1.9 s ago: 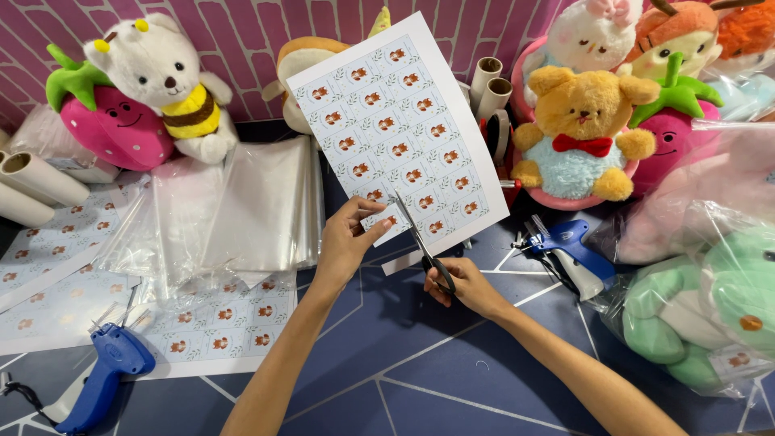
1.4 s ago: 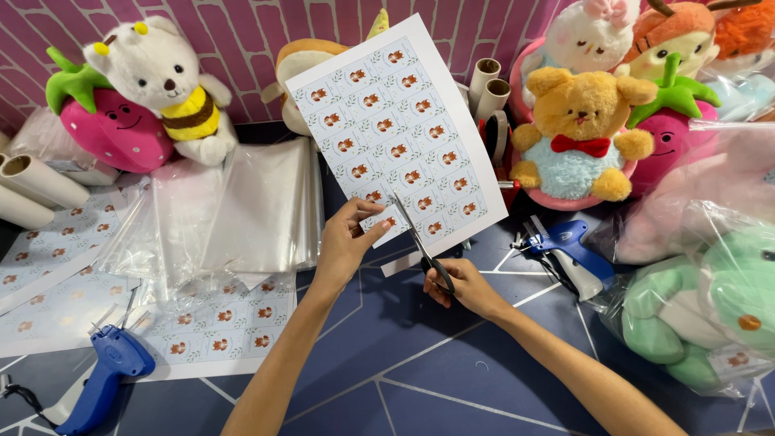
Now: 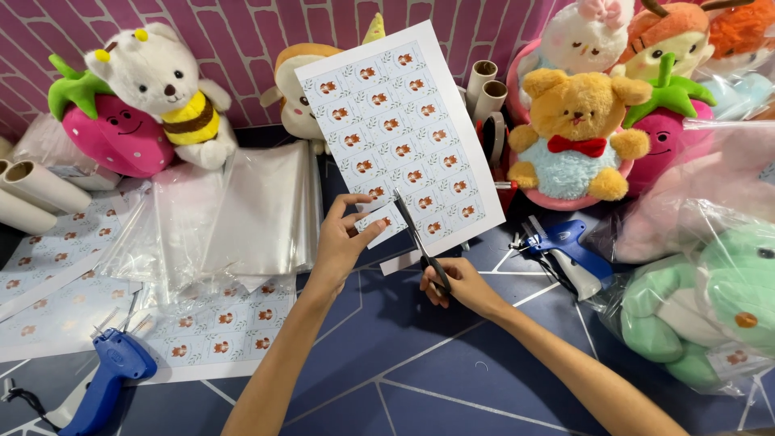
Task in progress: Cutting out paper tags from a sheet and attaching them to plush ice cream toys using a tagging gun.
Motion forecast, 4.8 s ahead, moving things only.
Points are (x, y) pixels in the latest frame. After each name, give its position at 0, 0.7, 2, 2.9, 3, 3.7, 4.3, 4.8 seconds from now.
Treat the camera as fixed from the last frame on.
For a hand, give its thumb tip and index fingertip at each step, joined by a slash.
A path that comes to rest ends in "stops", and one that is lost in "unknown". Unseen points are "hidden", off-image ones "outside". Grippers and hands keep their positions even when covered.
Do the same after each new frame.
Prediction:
printed sheet of bear tags: (401, 140) (420, 176) (420, 179) (423, 242) (421, 240) (352, 210) (378, 211) (427, 177)
black-handled scissors: (425, 253) (486, 312) hidden (518, 271) stops
small bear paper tag: (381, 225) (367, 213) (387, 232) (416, 228) (416, 226) (473, 228) hidden hidden
left hand: (383, 219)/(371, 197) (368, 213)/(358, 197) (400, 231)/(387, 223) (369, 228)/(342, 198) (368, 223)/(354, 202) (293, 208)/(286, 198) (316, 210)/(311, 198) (316, 265)/(294, 231)
right hand: (422, 267)/(423, 289) (498, 329)/(502, 339) (489, 255)/(485, 241) (428, 230)/(429, 229) (431, 227)/(431, 226) (481, 232)/(486, 224) (436, 233)/(433, 209) (487, 197)/(486, 181)

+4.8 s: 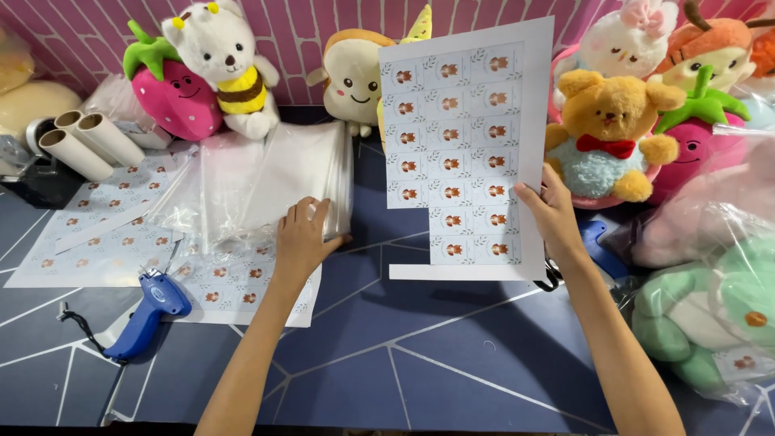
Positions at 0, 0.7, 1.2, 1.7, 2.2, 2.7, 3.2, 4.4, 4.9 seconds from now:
printed sheet of bear tags: (461, 157) (447, 162) (405, 210) (354, 223) (340, 227) (345, 230) (352, 247) stops
stack of clear plastic bags: (300, 176) (298, 168) (297, 153) (293, 152) (292, 162) (299, 170) (301, 173) (304, 180) (312, 180)
left hand: (343, 236)/(326, 202) (316, 223)/(316, 215) (288, 204)/(298, 196) (285, 198)/(296, 191) (299, 208)/(310, 204) (315, 228)/(326, 215) (348, 219)/(334, 209) (350, 213)/(333, 180) (364, 201)/(351, 179)
right hand: (516, 182)/(516, 167) (499, 188)/(497, 167) (449, 223)/(440, 212) (393, 228)/(386, 219) (368, 217)/(368, 206) (366, 214)/(368, 202) (389, 240)/(389, 223) (462, 243)/(457, 239) (463, 242)/(457, 239)

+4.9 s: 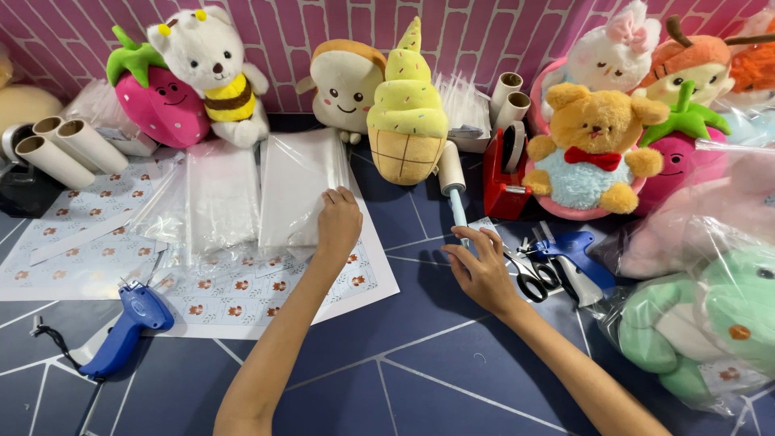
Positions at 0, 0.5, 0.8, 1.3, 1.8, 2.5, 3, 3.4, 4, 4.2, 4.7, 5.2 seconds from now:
left hand: (353, 211)/(340, 188) (326, 199)/(305, 184) (331, 210)/(309, 191) (364, 238)/(340, 195) (346, 235)/(337, 199) (285, 243)/(291, 234) (290, 211)/(291, 222) (287, 219)/(294, 226) (296, 245)/(296, 221) (297, 245)/(298, 221) (300, 243)/(301, 220) (295, 231)/(297, 220)
right hand: (452, 253)/(445, 250) (450, 254)/(445, 250) (451, 253)/(446, 250) (451, 254)/(446, 250) (451, 254)/(446, 250) (449, 254)/(444, 252) (353, 260)/(342, 251) (314, 237)/(319, 230) stops

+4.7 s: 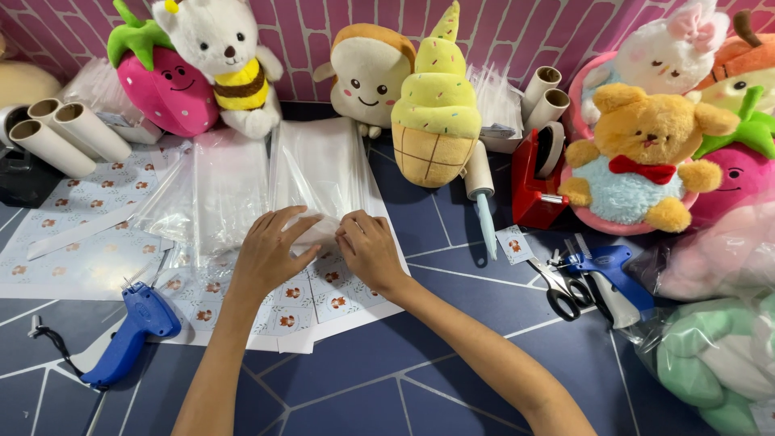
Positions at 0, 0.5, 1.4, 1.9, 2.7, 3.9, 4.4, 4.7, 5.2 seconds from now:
single clear plastic bag: (317, 190) (319, 190) (320, 190) (322, 191) (325, 203) (330, 210) (334, 211) (335, 218) (371, 251)
left hand: (317, 246)/(320, 221) (313, 233)/(315, 221) (313, 226)/(320, 220) (330, 243)/(327, 221) (314, 244)/(323, 214) (305, 242)/(318, 207) (298, 241)/(317, 207) stops
right hand: (338, 236)/(341, 236) (337, 237)/(339, 234) (351, 235)/(339, 215) (353, 225)/(353, 227) (366, 220)/(371, 228) (387, 204)/(390, 215) (389, 206)/(383, 222) (388, 207)/(376, 228) (431, 258)/(424, 266)

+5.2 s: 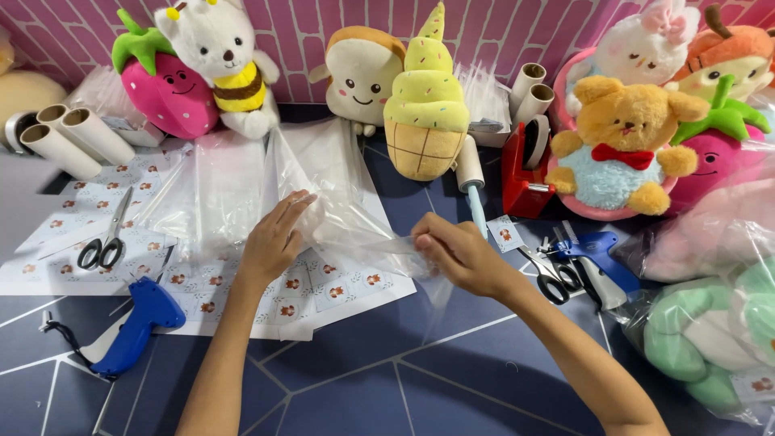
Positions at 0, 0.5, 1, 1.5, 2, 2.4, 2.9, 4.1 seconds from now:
single clear plastic bag: (363, 236) (476, 230) (470, 227) (467, 229) (436, 186) (443, 203) (429, 199) (433, 241)
left hand: (294, 230)/(316, 201) (315, 222)/(312, 199) (306, 226)/(303, 229) (404, 202)/(399, 183) (347, 123)/(350, 128) (324, 135)/(330, 116) (330, 142)/(310, 94) (391, 167)/(374, 106)
right hand: (420, 240)/(414, 249) (583, 164)/(558, 178) (572, 201)/(559, 207) (571, 219)/(559, 222) (549, 251)/(547, 242) (594, 220)/(589, 217) (570, 227)/(598, 202) (466, 138)/(477, 99)

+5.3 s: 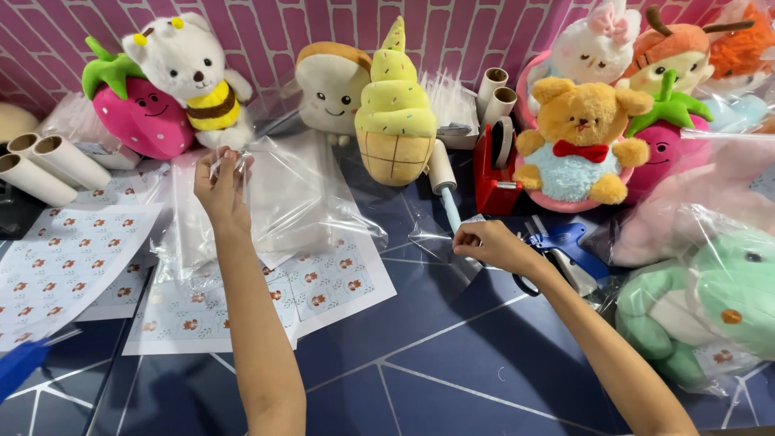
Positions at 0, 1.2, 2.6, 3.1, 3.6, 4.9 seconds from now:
single clear plastic bag: (351, 212) (400, 253) (376, 277) (381, 263) (415, 278) (414, 287)
left hand: (231, 151)/(225, 150) (414, 180)/(404, 178) (390, 173)/(397, 180) (364, 151)/(374, 170) (399, 163)/(394, 174) (383, 172)/(387, 160)
right hand: (455, 251)/(455, 247) (449, 205)/(446, 158) (449, 190)/(454, 218) (463, 217)/(462, 213) (514, 156)/(515, 168) (490, 165)/(487, 157)

